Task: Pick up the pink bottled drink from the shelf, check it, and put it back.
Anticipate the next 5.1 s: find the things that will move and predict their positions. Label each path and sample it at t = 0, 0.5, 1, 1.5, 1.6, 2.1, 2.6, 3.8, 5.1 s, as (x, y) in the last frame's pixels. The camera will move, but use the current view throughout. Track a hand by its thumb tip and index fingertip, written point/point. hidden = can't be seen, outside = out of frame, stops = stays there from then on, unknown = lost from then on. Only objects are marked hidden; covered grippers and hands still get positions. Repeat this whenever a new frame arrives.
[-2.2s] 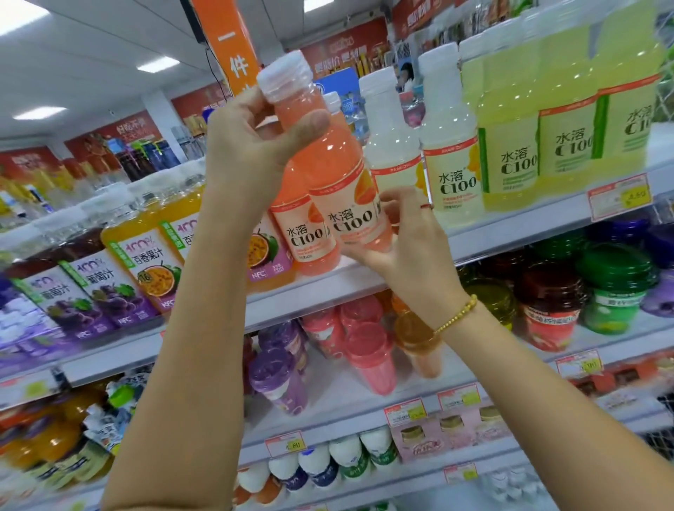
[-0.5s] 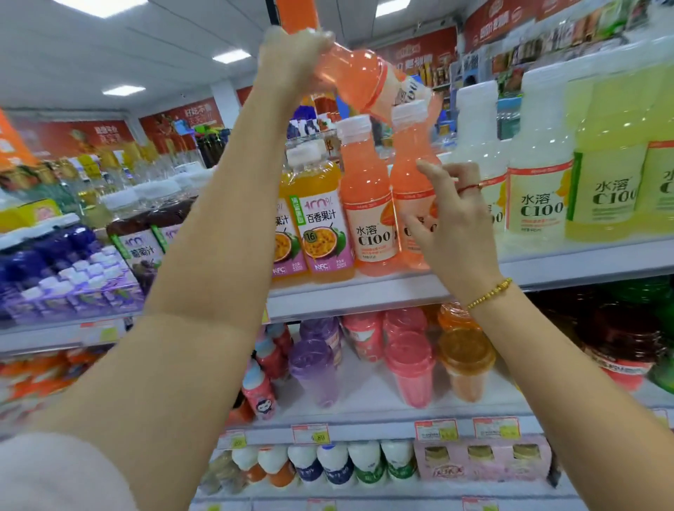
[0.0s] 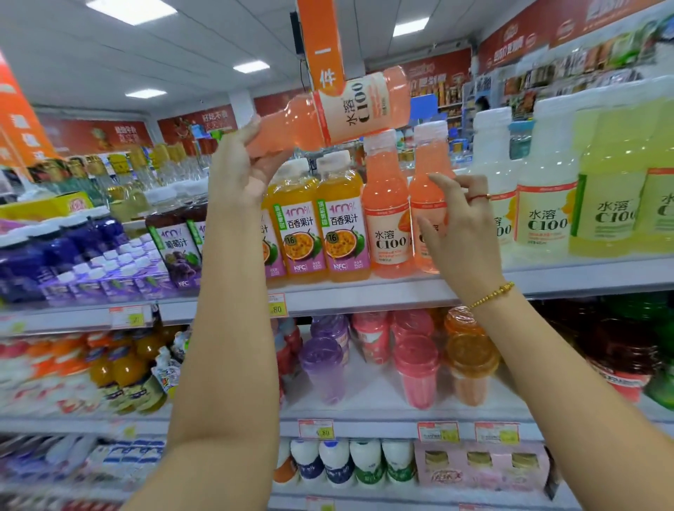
pink C100 drink bottle: (335, 114) (339, 277) (330, 328) (337, 319) (336, 317) (352, 315) (349, 329) (427, 212) (418, 126)
left hand: (264, 110)/(263, 118) (264, 279)/(278, 277) (259, 316)/(275, 310) (274, 285)/(286, 270) (275, 281)/(280, 279) (282, 279)/(296, 266) (292, 294)/(303, 302) (427, 211)/(395, 150) (429, 118)/(417, 120)
right hand: (420, 214)/(434, 176) (386, 313)/(401, 227) (381, 365)/(372, 301) (396, 339)/(376, 325) (390, 349)/(382, 315) (421, 309)/(376, 355) (386, 396)/(386, 304) (457, 280)/(473, 240) (481, 234)/(492, 217)

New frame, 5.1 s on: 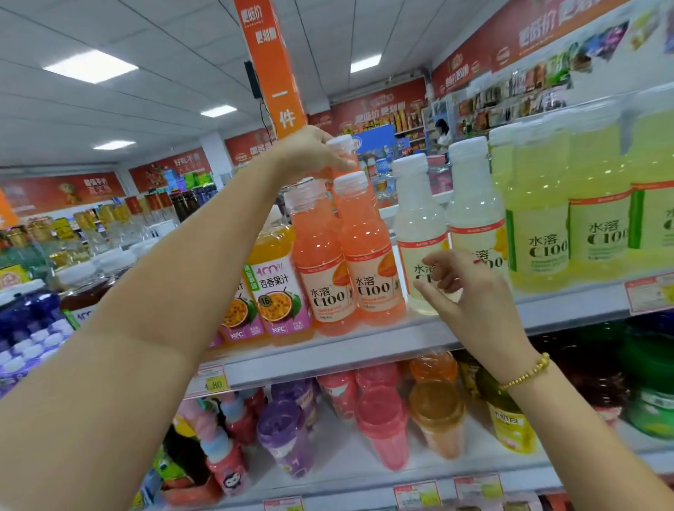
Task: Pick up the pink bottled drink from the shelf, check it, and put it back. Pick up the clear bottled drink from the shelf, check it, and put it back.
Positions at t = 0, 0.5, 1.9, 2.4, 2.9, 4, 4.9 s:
pink C100 drink bottle: (345, 174) (376, 220) hidden hidden hidden (437, 257) hidden
clear C100 drink bottle: (422, 237) (422, 237) (360, 285) (278, 436) (257, 483) (576, 470) (618, 202)
left hand: (353, 166)/(344, 168) (348, 188)/(353, 192) (287, 240)/(281, 230) (222, 388)/(249, 380) (204, 430)/(221, 420) (427, 366)/(418, 364) (485, 172)/(450, 125)
right hand: (417, 283)/(425, 264) (426, 285)/(438, 265) (410, 355)/(446, 277) outside/(318, 393) outside/(315, 441) outside/(588, 445) (563, 307)/(549, 302)

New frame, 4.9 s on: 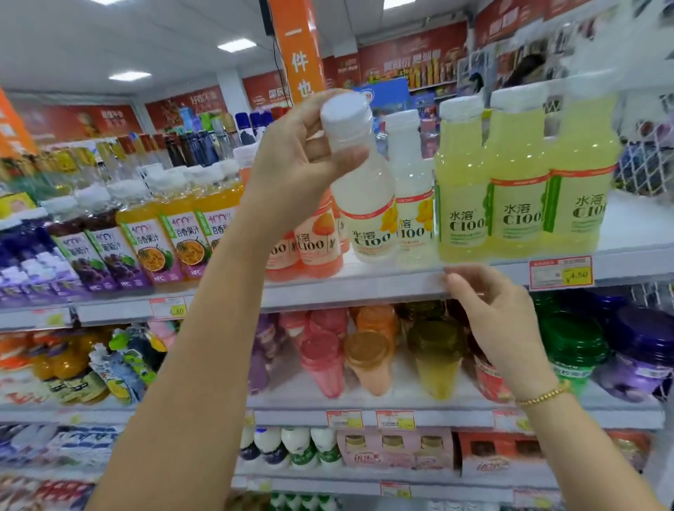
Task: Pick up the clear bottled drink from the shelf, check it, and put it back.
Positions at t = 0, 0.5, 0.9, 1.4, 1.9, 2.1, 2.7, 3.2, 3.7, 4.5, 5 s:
clear C100 drink bottle: (363, 188) (356, 198) (351, 205) (369, 220) stops
clear C100 drink bottle: (411, 192) (411, 192) (411, 192) (411, 198) (385, 185) (360, 233) (379, 384) (392, 386) (376, 370) (432, 335) (405, 184)
left hand: (367, 149)/(352, 101) (373, 146)/(368, 127) (357, 149)/(343, 143) (425, 164)/(400, 148) (393, 146)/(373, 145) (311, 189)/(318, 196) (327, 350)/(353, 351) (337, 357)/(348, 342) (331, 323)/(333, 322) (411, 261)/(396, 249) (447, 126)/(399, 112)
right hand: (451, 275)/(442, 271) (435, 270)/(440, 246) (430, 269)/(436, 248) (432, 272)/(437, 249) (442, 285)/(451, 253) (418, 320)/(449, 251) (405, 480)/(411, 354) (428, 471)/(445, 403) (417, 468)/(435, 374) (501, 354)/(432, 384) (478, 282)/(485, 271)

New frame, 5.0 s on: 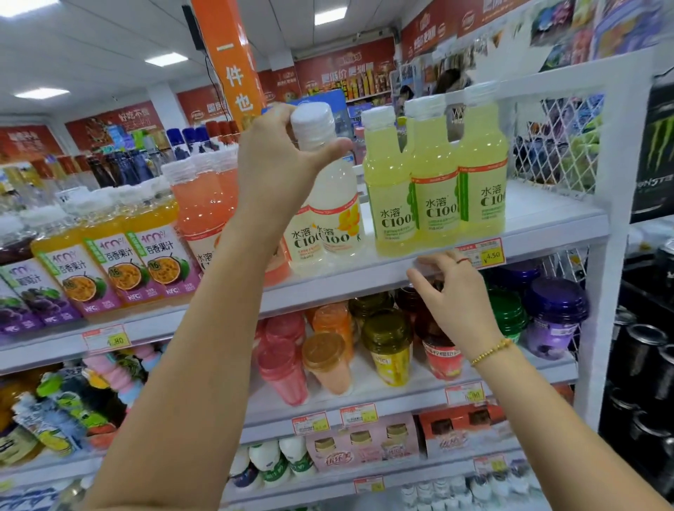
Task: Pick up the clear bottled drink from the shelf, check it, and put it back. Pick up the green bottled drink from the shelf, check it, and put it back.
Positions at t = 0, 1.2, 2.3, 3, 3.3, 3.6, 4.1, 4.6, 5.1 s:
clear C100 drink bottle: (331, 188) (337, 197) stops
green C100 drink bottle: (389, 188) (389, 188) (380, 168) (357, 350) (361, 402) (345, 407) (341, 397) (404, 364) (425, 309)
left hand: (358, 133)/(317, 123) (356, 136)/(318, 143) (414, 186)/(357, 160) (313, 339)/(334, 335) (319, 385)/(348, 387) (323, 397)/(330, 388) (304, 356)/(310, 345) (359, 327)/(367, 319) (417, 255)/(386, 256)
right hand: (410, 271)/(416, 261) (414, 265)/(417, 256) (433, 277)/(440, 257) (382, 404)/(399, 308) (371, 455)/(362, 365) (383, 457)/(395, 385) (401, 408)/(365, 424) (462, 387)/(427, 374) (495, 330)/(462, 337)

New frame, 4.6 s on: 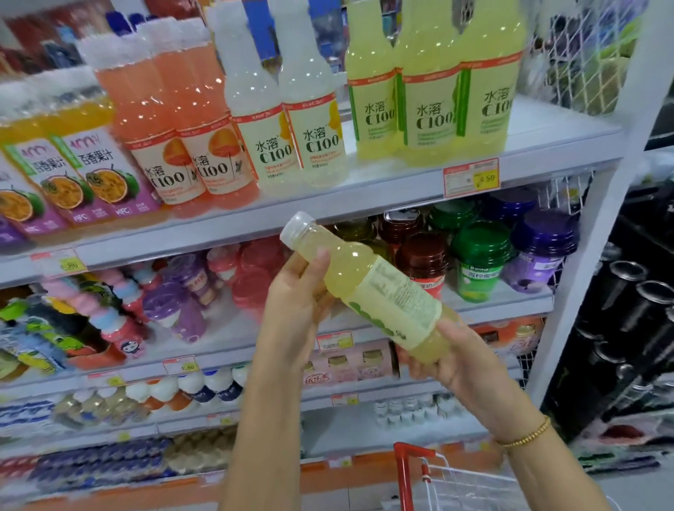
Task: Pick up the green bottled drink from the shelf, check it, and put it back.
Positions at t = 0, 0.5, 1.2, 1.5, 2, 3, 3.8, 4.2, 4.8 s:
green C100 drink bottle: (377, 293) (404, 234) (386, 57) (378, 84) (372, 83) stops
green C100 drink bottle: (372, 84) (372, 84) (372, 84) (372, 84) (366, 55) outside (289, 317) (313, 328) (312, 316)
left hand: (327, 252)/(339, 245) (397, 168)/(362, 170) outside (397, 13)/(363, 7) outside outside (228, 340)/(246, 320) (222, 336)/(238, 330) (243, 286)/(252, 280)
right hand: (434, 316)/(401, 303) (478, 258)/(442, 266) (441, 161)/(442, 147) (429, 162)/(429, 148) (409, 145)/(408, 131) (366, 131)/(370, 77) (360, 373)/(327, 263) (390, 372)/(378, 298) (393, 345)/(364, 324)

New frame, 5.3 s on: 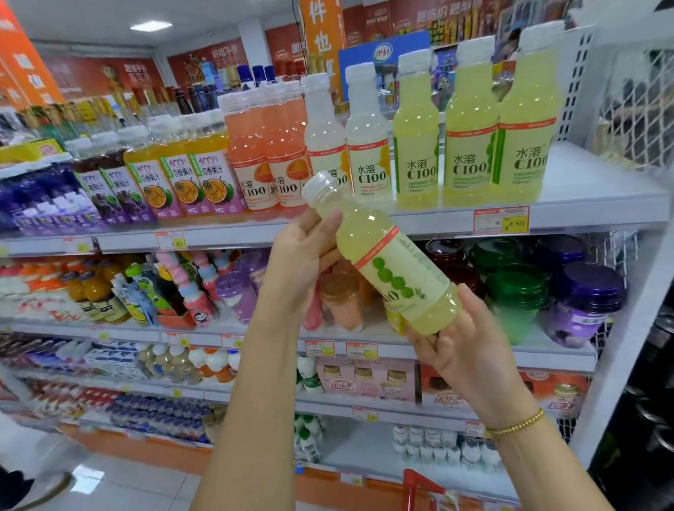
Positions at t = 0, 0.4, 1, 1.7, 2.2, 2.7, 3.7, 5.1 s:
green C100 drink bottle: (416, 137) (416, 137) (416, 137) (416, 137) (416, 137) (416, 137) (422, 138) (467, 118)
green C100 drink bottle: (388, 258) (416, 209) (448, 130) outside (404, 59) (425, 110) (432, 114) hidden
green C100 drink bottle: (471, 129) (471, 129) (471, 129) (471, 129) (471, 129) (471, 129) (471, 129) (379, 267)
left hand: (344, 211)/(348, 207) (391, 139)/(384, 148) (431, 69)/(415, 60) outside (412, 41)/(396, 36) (420, 79)/(406, 67) (435, 54)/(422, 52) (310, 260)/(322, 257)
right hand: (452, 286)/(408, 285) (480, 233)/(430, 273) (508, 159)/(453, 167) (476, 193)/(488, 191) (471, 187)/(486, 185) (466, 196)/(486, 190) (464, 199)/(486, 190) (425, 304)/(437, 202)

